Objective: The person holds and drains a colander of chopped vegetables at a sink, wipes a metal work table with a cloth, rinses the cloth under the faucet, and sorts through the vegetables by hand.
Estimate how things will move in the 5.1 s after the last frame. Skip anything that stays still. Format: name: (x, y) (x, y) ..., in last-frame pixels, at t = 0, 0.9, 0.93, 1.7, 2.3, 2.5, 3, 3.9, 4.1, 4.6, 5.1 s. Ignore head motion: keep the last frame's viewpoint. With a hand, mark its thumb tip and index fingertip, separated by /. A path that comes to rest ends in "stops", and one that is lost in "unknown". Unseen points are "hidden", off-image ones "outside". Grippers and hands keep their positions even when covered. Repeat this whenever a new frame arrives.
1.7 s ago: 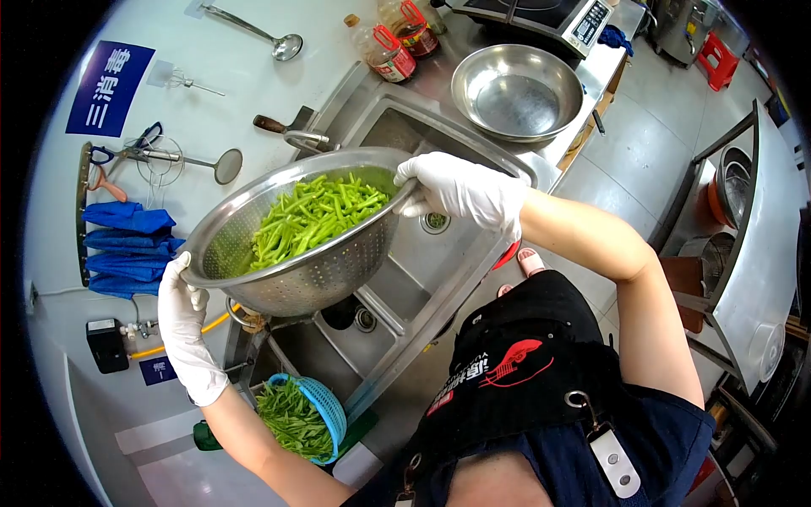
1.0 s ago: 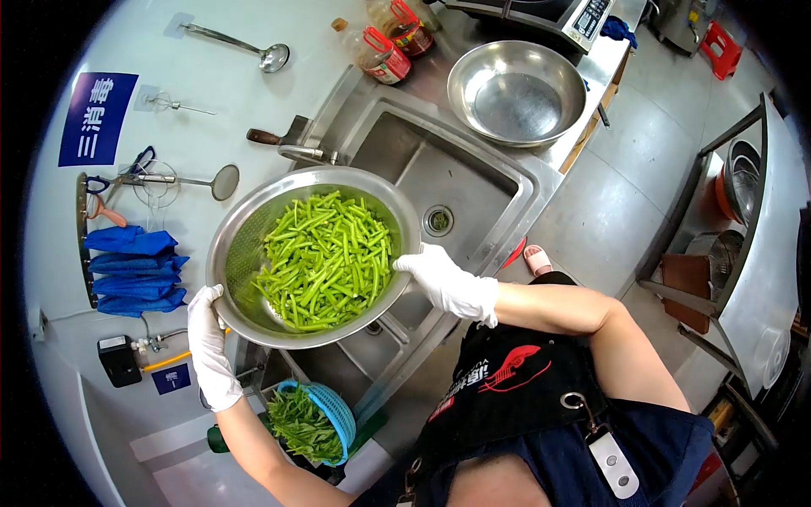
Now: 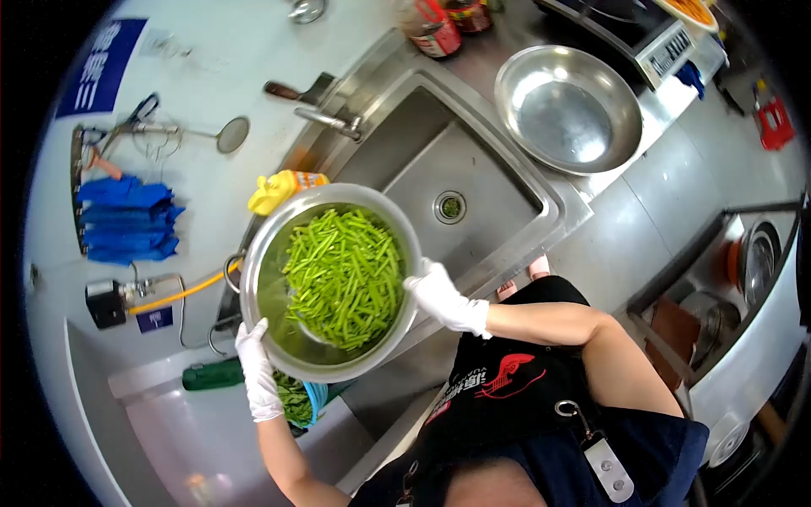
steel colander of chopped green vegetables: (331, 283) (352, 261) (355, 263) (342, 294) (343, 288) (338, 285) (330, 283) (340, 316) (341, 317) (340, 315) (346, 323)
shallow steel basin: (568, 109) (568, 109) (568, 109) (568, 109) (568, 109) (568, 109) (568, 109) (571, 113) (565, 103) (475, 105) (483, 132)
left hand: (263, 319)/(260, 313) (312, 323)/(305, 314) (312, 323)/(305, 313) (315, 358)/(308, 361) (308, 345)/(300, 353) (307, 346)/(295, 344) (305, 347)/(294, 337) (296, 375)/(281, 355) (299, 379)/(286, 362) (298, 366)/(287, 361) (300, 371)/(291, 365)
right hand: (409, 279)/(403, 269) (424, 230)/(415, 219) (427, 232)/(419, 221) (474, 154)/(474, 147) (478, 179)/(482, 178) (419, 172)/(417, 171) (398, 229)/(400, 204) (608, 173)/(593, 184) (594, 169)/(591, 161) (599, 198)/(620, 163) (592, 250)/(618, 238)

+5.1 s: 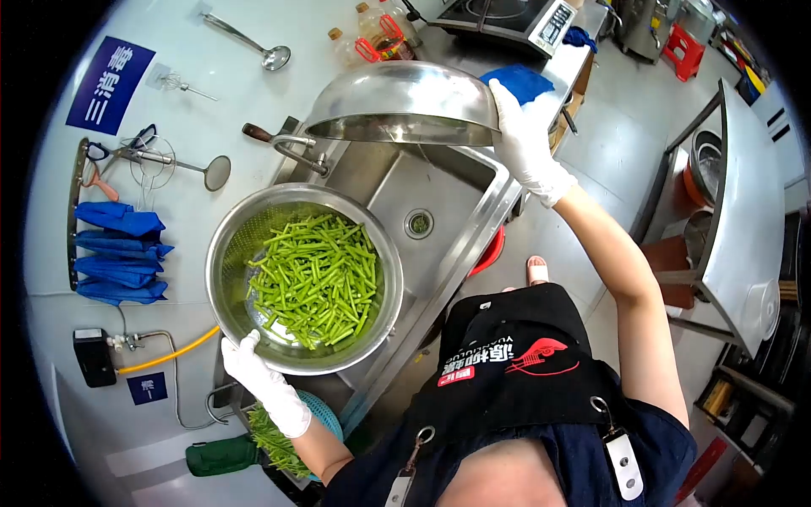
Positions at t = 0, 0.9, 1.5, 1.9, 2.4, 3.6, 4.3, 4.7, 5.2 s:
steel colander of chopped green vegetables: (304, 279) (328, 293) (324, 254) (347, 252) (319, 240) (340, 222) (331, 187) stops
shallow steel basin: (403, 106) (421, 236) (447, 330) (444, 347) hidden hidden hidden hidden hidden
blue cleaning cloth: (520, 84) (520, 84) (520, 84) (520, 84) (520, 84) (271, 273) (344, 327) (500, 337) (626, 347)
left hand: (254, 337)/(245, 329) (260, 406)/(241, 368) (208, 274)/(211, 254) (260, 220)/(266, 210) (270, 225)/(276, 232) (253, 273)/(260, 263) (333, 324)/(344, 320) (500, 416)/(519, 395) (622, 368)/(639, 354)
right hand: (497, 118)/(496, 81) (478, 283)/(480, 279) (385, 393)/(381, 387) (381, 349)/(383, 338) (407, 324)/(418, 307) (373, 292)/(378, 282) (381, 294)/(384, 279) (537, 388)/(532, 381) (687, 401)/(681, 389)

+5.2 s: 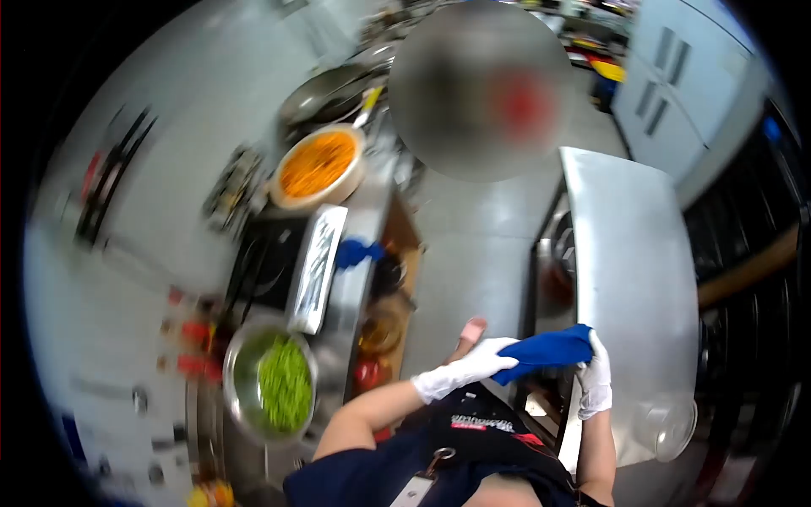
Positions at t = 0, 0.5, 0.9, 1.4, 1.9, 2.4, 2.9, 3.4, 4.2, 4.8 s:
blue cleaning cloth: (545, 351) (584, 185) (611, 120) (605, 137) (610, 154) (650, 286) (620, 182) (663, 146) (712, 280) (691, 176)
left hand: (516, 363)/(525, 346) (541, 175)/(545, 175) (577, 111)/(578, 109) (583, 139)/(591, 132) (583, 159)/(590, 154) (609, 301)/(623, 295) (597, 195)/(604, 175) (656, 161)/(657, 144) (686, 294)/(703, 287) (678, 176)/(687, 180)
right hand: (595, 331)/(583, 332) (621, 208)/(617, 213) (645, 138)/(644, 142) (611, 147)/(609, 139) (616, 160)/(612, 156) (655, 295)/(651, 290) (598, 164)/(597, 163) (657, 140)/(655, 134) (711, 300)/(717, 291) (702, 208)/(700, 206)

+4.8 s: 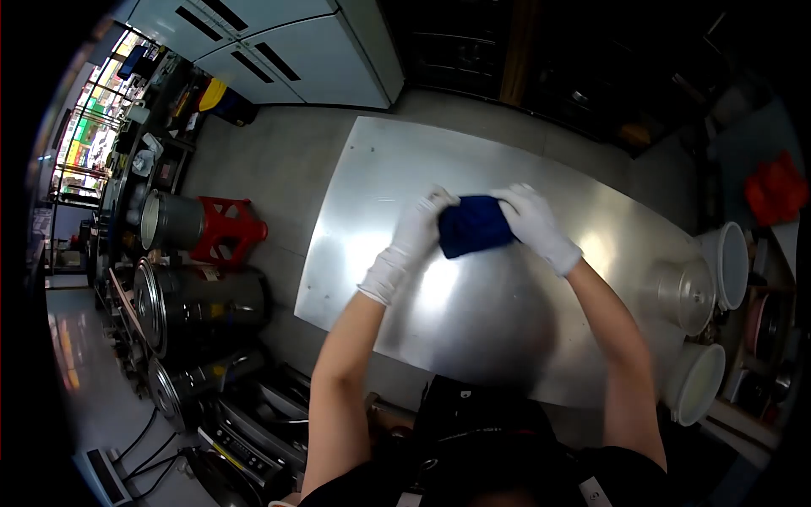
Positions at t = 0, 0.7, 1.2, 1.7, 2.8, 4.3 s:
blue cleaning cloth: (475, 224) (404, 247) (611, 232) (634, 275) (681, 256) (562, 306)
clear plastic lidded container: (682, 295) (682, 295) (682, 295) (681, 285) (432, 229) (400, 235)
left hand: (441, 212)/(458, 204) (388, 297)/(392, 280) (598, 271)/(604, 256) (690, 285)/(679, 284) (413, 269)/(413, 271) (510, 306)/(523, 300)
right hand: (507, 202)/(498, 197) (420, 231)/(412, 238) (620, 221)/(616, 216) (625, 292)/(633, 273) (689, 254)/(703, 242) (590, 310)/(580, 299)

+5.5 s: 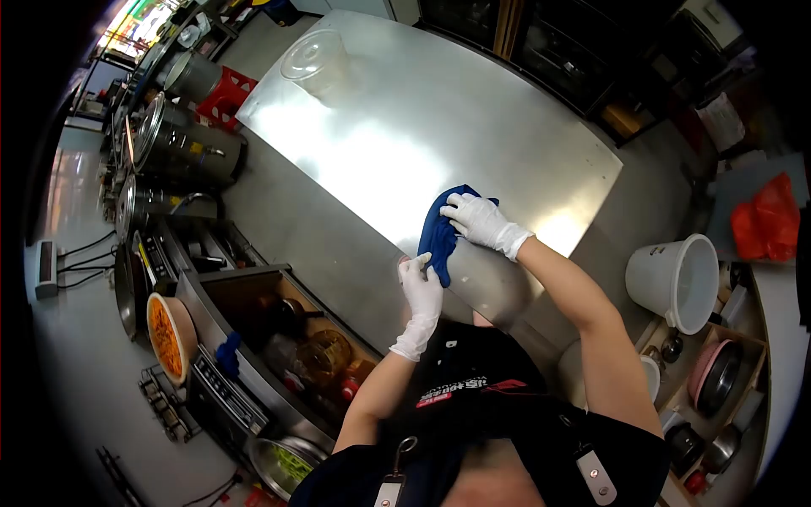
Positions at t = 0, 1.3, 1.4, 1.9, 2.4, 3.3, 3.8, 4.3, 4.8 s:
blue cleaning cloth: (442, 231) (453, 371) (451, 355) (470, 372) outside outside outside outside outside
left hand: (428, 268)/(427, 257) (443, 359)/(457, 346) (471, 351)/(467, 337) (464, 361)/(471, 351) outside outside outside outside outside
right hand: (455, 223)/(447, 214) (459, 383)/(454, 371) (464, 367)/(456, 358) (475, 376)/(469, 367) outside outside outside outside outside

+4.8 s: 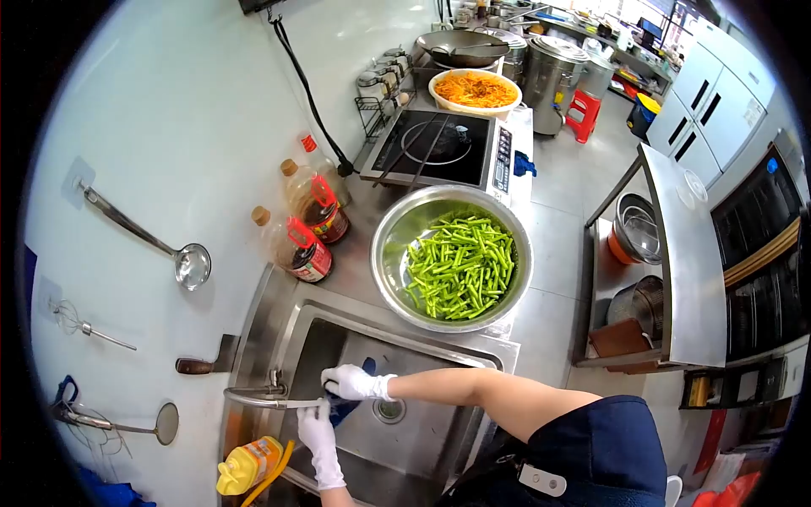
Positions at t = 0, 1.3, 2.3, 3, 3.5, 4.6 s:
blue cleaning cloth: (348, 395) (329, 390) (346, 398) (345, 402) (339, 389) (341, 402)
steel faucet with lever handle: (264, 395) (264, 395) (264, 395) (264, 395) (266, 391) (278, 385)
left hand: (326, 405)/(318, 403) (297, 385)/(315, 377) (331, 401)/(350, 394) (358, 395)/(354, 394) (326, 390)/(339, 382) (325, 412)/(343, 392)
right hand: (329, 385)/(328, 384) (353, 394)/(331, 364) (333, 392)/(334, 388) (317, 400)/(319, 400) (287, 375)/(266, 368) (330, 377)/(331, 399)

